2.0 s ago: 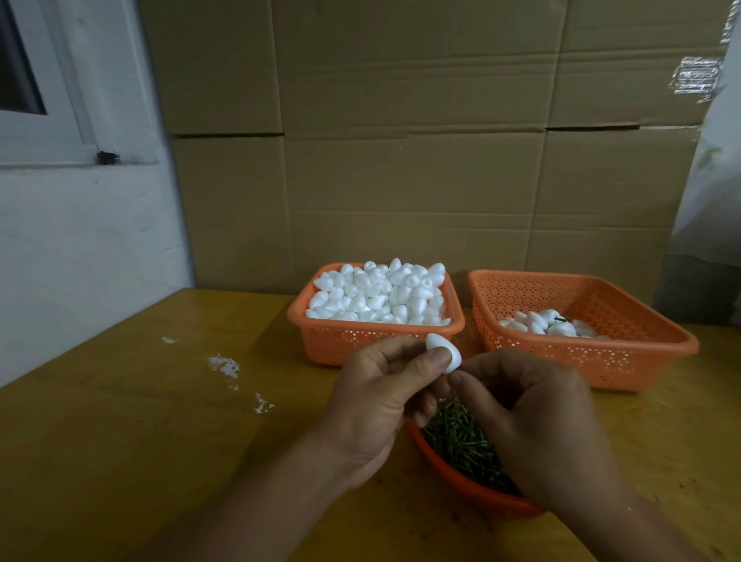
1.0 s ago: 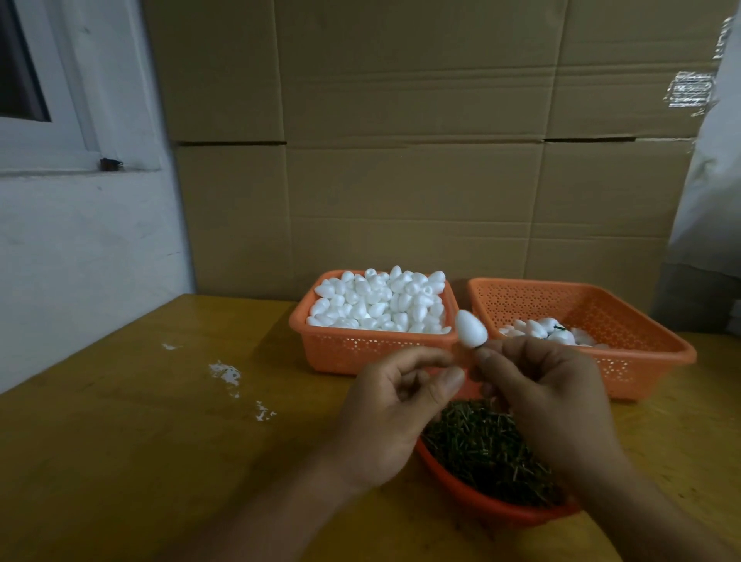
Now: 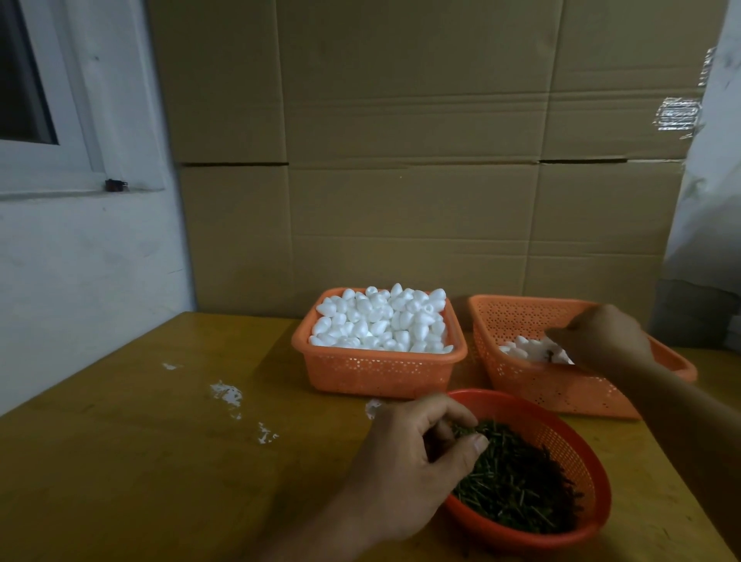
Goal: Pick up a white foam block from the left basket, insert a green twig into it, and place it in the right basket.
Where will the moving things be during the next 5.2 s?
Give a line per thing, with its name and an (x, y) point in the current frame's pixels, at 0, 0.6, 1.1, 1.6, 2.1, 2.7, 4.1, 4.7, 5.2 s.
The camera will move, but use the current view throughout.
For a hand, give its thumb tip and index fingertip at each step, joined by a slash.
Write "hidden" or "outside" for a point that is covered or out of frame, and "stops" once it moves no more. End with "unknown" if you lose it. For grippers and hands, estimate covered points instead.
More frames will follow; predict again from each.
white egg-shaped foam block: hidden hidden hidden hidden (413, 314) (444, 360) (449, 390) (438, 384) (442, 391)
left hand: (487, 437)/(481, 423) (442, 388)/(433, 392) (407, 315)/(400, 293) (420, 337)/(406, 291) (413, 322)/(413, 314) (451, 365)/(456, 347) (443, 375)/(459, 384) (437, 363)/(454, 382) (441, 368)/(458, 391)
right hand: (550, 333)/(570, 353) (504, 409)/(489, 394) (497, 414)/(487, 403) (495, 414)/(484, 408) (491, 413)/(482, 410) (483, 437)/(478, 436) (475, 442)/(473, 434) (483, 399)/(468, 416) (468, 424)/(462, 394)

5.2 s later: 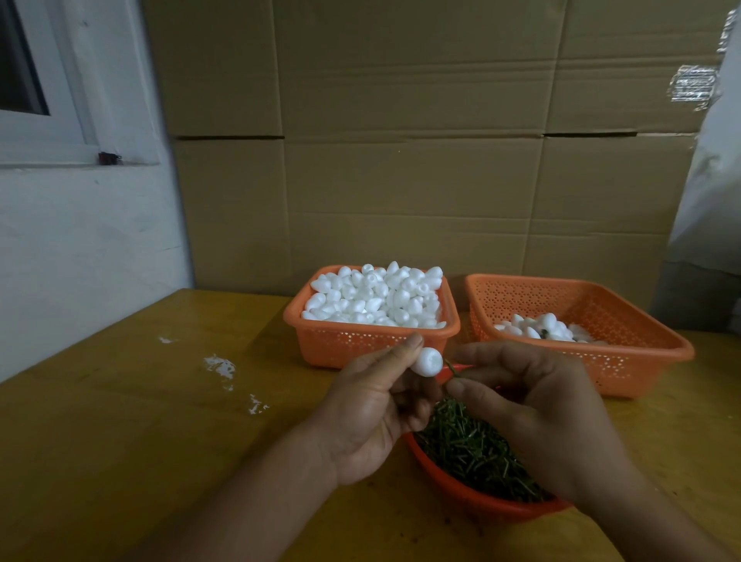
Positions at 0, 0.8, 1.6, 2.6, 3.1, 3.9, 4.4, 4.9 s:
white egg-shaped foam block: (427, 362) (436, 371) (438, 356) (508, 287) (541, 296) (552, 310) (562, 323) (562, 323)
left hand: (427, 338)/(444, 362) (443, 352)/(439, 371) (448, 356)/(452, 363) (465, 384)/(468, 372) (488, 411)/(478, 409) (478, 403)/(455, 428) (399, 307)/(402, 316) (404, 314)/(395, 295)
right hand: (452, 393)/(447, 363) (447, 393)/(453, 396) (446, 383)/(443, 381) (514, 306)/(510, 307) (544, 299)/(549, 326) (553, 306)/(550, 337) (504, 377)/(483, 354) (498, 381)/(481, 364)

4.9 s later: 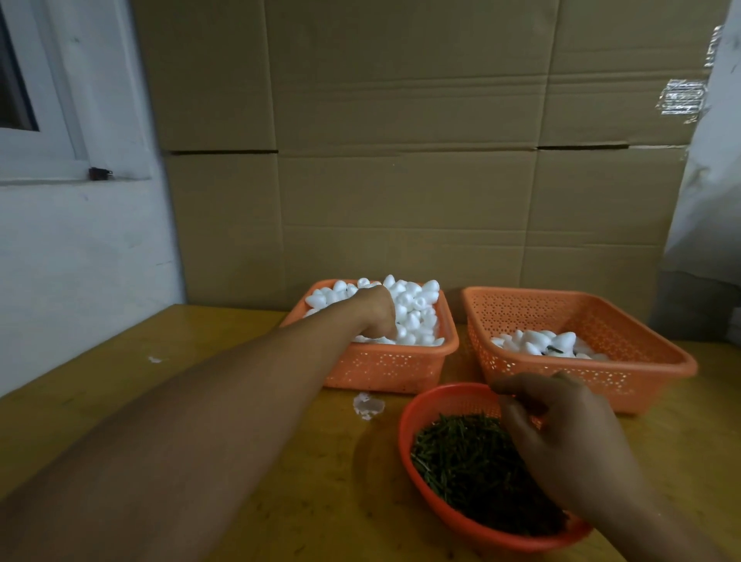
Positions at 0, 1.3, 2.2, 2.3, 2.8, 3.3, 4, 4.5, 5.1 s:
white egg-shaped foam block: hidden (407, 320) (453, 405) (452, 403) (444, 388) (434, 395) (420, 379) (427, 391) (433, 394)
short green twig: hidden hidden hidden hidden hidden hidden (449, 390) (444, 400) (443, 409)
left hand: (401, 330)/(391, 310) (408, 325)/(410, 316) (453, 405)/(470, 387) (458, 425)/(469, 389) (451, 396)/(459, 378) (431, 384)/(439, 363) (409, 357)/(436, 380) (417, 359)/(444, 396) (428, 365)/(446, 401)
right hand: (500, 403)/(482, 385) (489, 405)/(474, 390) (456, 466)/(470, 456) (458, 481)/(470, 464) (479, 463)/(476, 460) (470, 425)/(488, 440) (464, 406)/(460, 396) (454, 414)/(447, 403) (447, 417)/(446, 421)

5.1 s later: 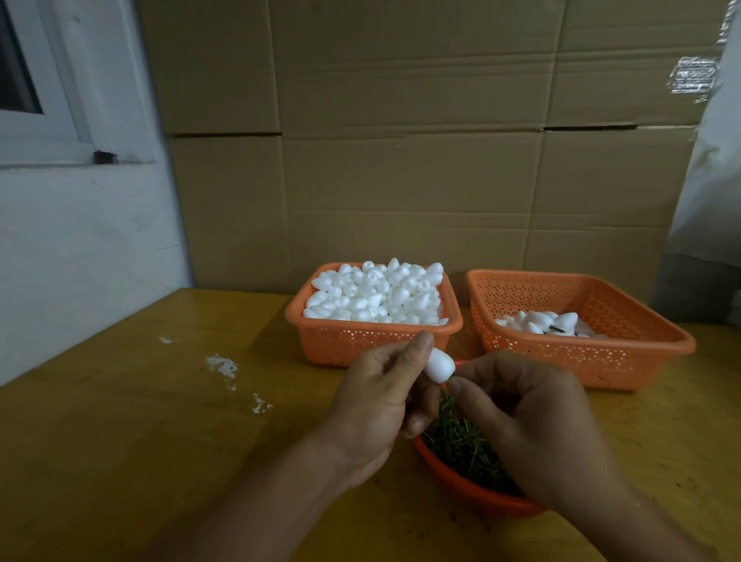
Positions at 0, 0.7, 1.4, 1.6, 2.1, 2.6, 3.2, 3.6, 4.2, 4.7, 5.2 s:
white egg-shaped foam block: (439, 365) (440, 352) (435, 349) (435, 349) (458, 334) (554, 299) (557, 307) (567, 319) stops
short green twig: (448, 380) hidden hidden hidden (468, 354) hidden hidden hidden hidden hidden hidden
left hand: (434, 338)/(451, 373) (448, 350)/(457, 374) (451, 349)/(456, 374) (450, 348)/(455, 374) (466, 373)/(469, 337) (470, 398)/(469, 394) (473, 400)/(466, 402) (447, 375)/(444, 381) (370, 301)/(361, 298) (375, 308)/(367, 276) (395, 282)/(397, 277)
right hand: (452, 387)/(451, 391) (451, 384)/(446, 388) (442, 389)/(441, 401) (444, 388)/(442, 398) (468, 360)/(465, 367) (565, 308)/(573, 330) (572, 313)/(587, 338) (547, 346)/(526, 334) (486, 416)/(477, 404) (486, 411)/(479, 401) (484, 408)/(476, 397)

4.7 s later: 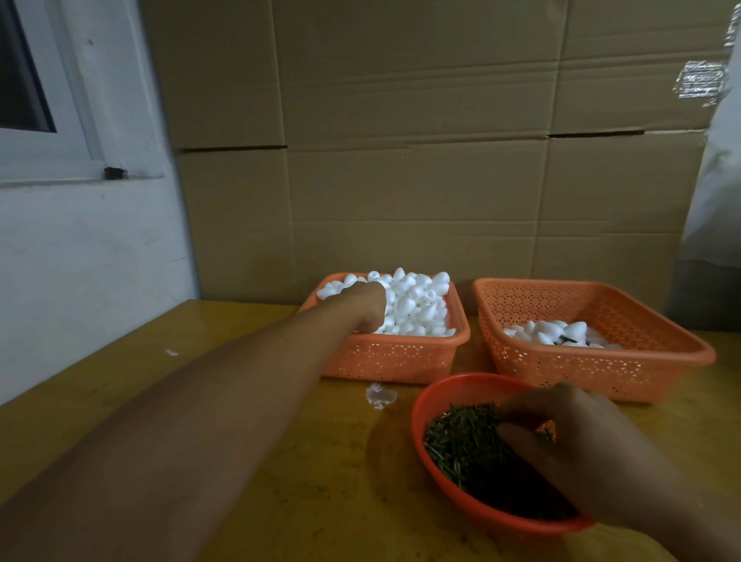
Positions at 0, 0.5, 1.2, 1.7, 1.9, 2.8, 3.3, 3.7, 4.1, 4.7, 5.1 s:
white egg-shaped foam block: hidden (400, 293) (459, 365) (493, 417) (500, 405) (466, 385) (453, 380) (453, 379) (454, 381) stops
short green twig: hidden hidden hidden hidden hidden hidden hidden hidden (490, 384) (475, 389) (471, 392)
left hand: (380, 319)/(371, 286) (399, 293)/(402, 288) (460, 374)/(468, 359) (485, 399)/(507, 395) (490, 422)/(507, 382) (460, 360)/(474, 388) (448, 355)/(465, 382) (446, 352)/(467, 384) (445, 352)/(464, 385) (450, 353)/(466, 393) (457, 359)/(464, 393)
right hand: (495, 427)/(488, 416) (493, 424)/(485, 412) (496, 418)/(487, 405) (485, 453)/(497, 465) (484, 472)/(498, 462) (494, 455)/(497, 459) (502, 406)/(523, 435) (514, 393)/(531, 429) (511, 382)/(504, 412) (505, 389)/(476, 399) (483, 401)/(472, 390)

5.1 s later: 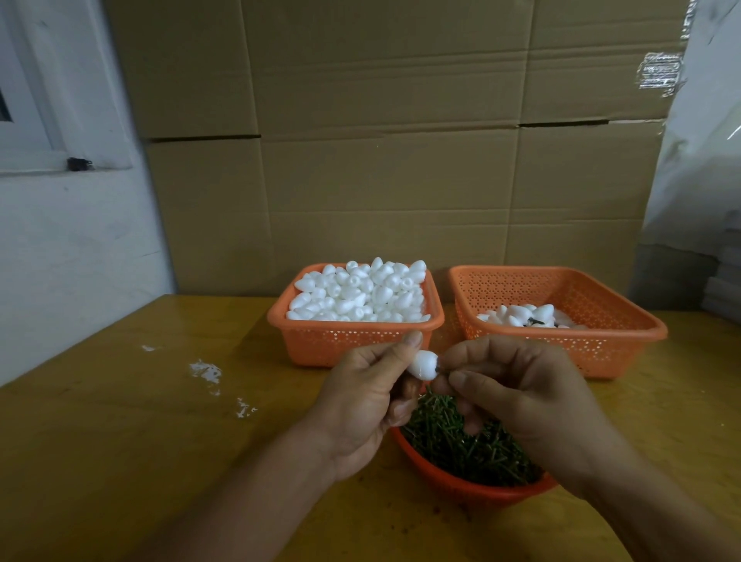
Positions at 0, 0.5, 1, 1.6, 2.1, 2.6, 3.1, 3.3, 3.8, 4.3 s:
white egg-shaped foam block: (423, 365) (426, 343) (431, 344) (448, 329) (533, 284) (536, 299) (531, 303) stops
left hand: (426, 341)/(434, 373) (435, 356)/(448, 349) (440, 352)/(450, 368) (453, 358)/(462, 336) (456, 384)/(459, 371) (460, 391)/(462, 377) (456, 385)/(457, 389) (451, 377)/(440, 391) (392, 284)/(401, 284) (416, 300)/(411, 288)
right hand: (452, 380)/(440, 369) (441, 377)/(440, 379) (436, 373)/(437, 385) (453, 355)/(446, 366) (533, 291)/(549, 317) (531, 306)/(556, 314) (553, 286)/(535, 294) (515, 312)/(499, 295) (449, 411)/(439, 399) (453, 389)/(445, 383)

